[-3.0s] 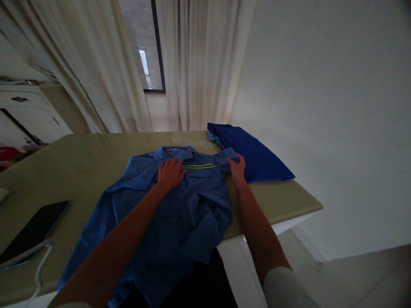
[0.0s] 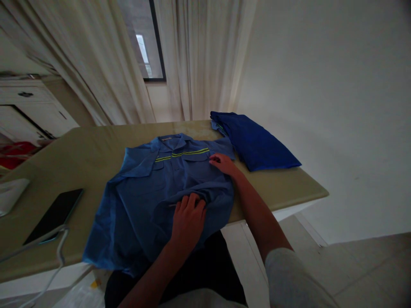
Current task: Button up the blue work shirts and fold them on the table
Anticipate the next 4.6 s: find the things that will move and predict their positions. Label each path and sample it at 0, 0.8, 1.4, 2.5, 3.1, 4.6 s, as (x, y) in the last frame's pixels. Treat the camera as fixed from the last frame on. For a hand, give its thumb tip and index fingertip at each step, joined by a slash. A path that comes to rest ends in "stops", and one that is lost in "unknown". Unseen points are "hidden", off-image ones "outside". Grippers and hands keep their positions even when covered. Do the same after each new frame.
left hand: (204, 210)/(205, 207) (167, 184)/(159, 171) (137, 155)/(129, 153) (173, 240)/(178, 241) (173, 161)/(173, 162) (178, 160)/(179, 159)
right hand: (209, 162)/(208, 160) (200, 170)/(201, 160) (196, 157)/(199, 149) (192, 154)/(195, 155) (179, 165)/(177, 165) (179, 162)/(180, 162)

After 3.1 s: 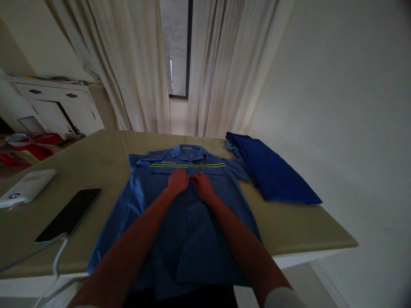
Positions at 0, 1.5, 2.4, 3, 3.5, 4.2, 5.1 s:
left hand: (188, 175)/(187, 176) (192, 175)/(193, 174) (192, 173)/(195, 173) (194, 175)/(195, 181) (192, 188)/(187, 194) (189, 192)/(192, 183) (194, 189)/(190, 188)
right hand: (193, 180)/(190, 179) (193, 177)/(194, 178) (196, 176)/(196, 178) (191, 197)/(193, 194) (191, 201)/(191, 199) (197, 187)/(198, 181) (195, 207)/(197, 199)

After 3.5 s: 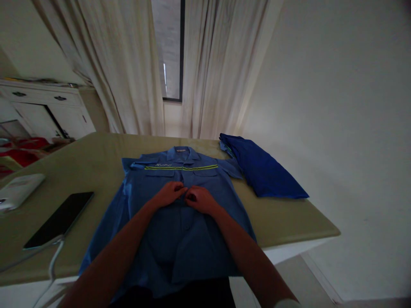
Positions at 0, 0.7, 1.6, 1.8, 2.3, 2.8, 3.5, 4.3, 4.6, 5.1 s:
left hand: (187, 187)/(182, 194) (184, 193)/(187, 184) (189, 189)/(185, 189) (188, 185)/(185, 186) (195, 192)/(191, 199) (195, 192)/(193, 193) (196, 189)/(193, 190) (186, 194)/(184, 195) (184, 210)/(185, 195) (183, 195)/(183, 193)
right hand: (186, 201)/(186, 199) (191, 187)/(192, 181) (190, 207)/(192, 199) (188, 217)/(191, 209) (195, 202)/(195, 203) (195, 199)/(195, 201) (193, 201)/(195, 202) (191, 197)/(192, 188) (183, 197)/(191, 201) (192, 181)/(191, 183)

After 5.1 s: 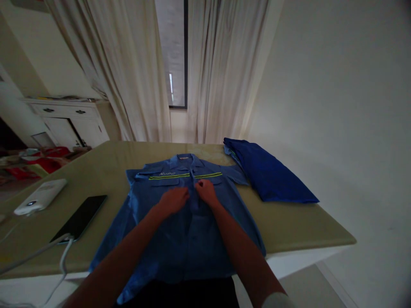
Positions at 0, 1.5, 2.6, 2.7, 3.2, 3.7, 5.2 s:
left hand: (187, 198)/(188, 197) (188, 189)/(190, 187) (188, 188)/(191, 189) (188, 188)/(191, 189) (187, 188)/(190, 188) (190, 186)/(191, 187) (188, 184)/(189, 187)
right hand: (196, 185)/(195, 188) (195, 185)/(194, 179) (194, 188)/(192, 181) stops

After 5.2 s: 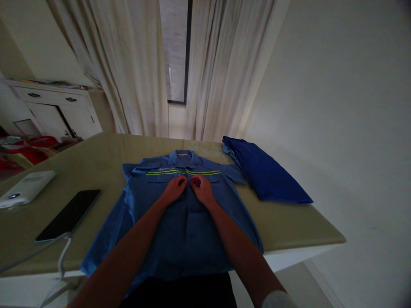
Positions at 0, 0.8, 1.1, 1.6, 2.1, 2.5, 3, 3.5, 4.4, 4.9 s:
left hand: (187, 181)/(188, 184) (186, 183)/(189, 183) (190, 181)/(187, 180) (188, 187)/(190, 179) (187, 185)/(188, 184) (184, 183)/(186, 176) (183, 187)/(188, 186) (191, 206)/(191, 205) (190, 206)/(191, 206) (190, 207)/(192, 202)
right hand: (192, 184)/(191, 180) (191, 183)/(189, 182) (190, 184)/(189, 183) (191, 182)/(190, 182) (193, 180)/(191, 182) (188, 183)/(192, 188) (197, 203)/(196, 201) (197, 202)/(198, 204) (194, 203)/(196, 204) (194, 203)/(195, 204)

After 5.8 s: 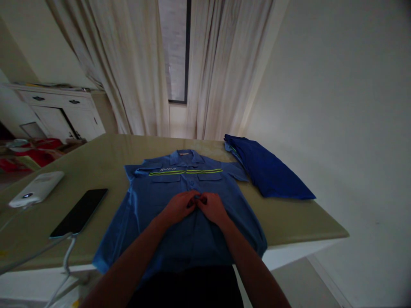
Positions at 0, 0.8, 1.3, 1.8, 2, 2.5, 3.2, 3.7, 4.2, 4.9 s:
left hand: (194, 206)/(200, 197) (194, 205)/(193, 206) (192, 208)/(194, 205) (193, 205)/(198, 199) (192, 203)/(197, 198) (192, 201)/(197, 196) (190, 202)/(196, 202) (191, 202)/(192, 204) stops

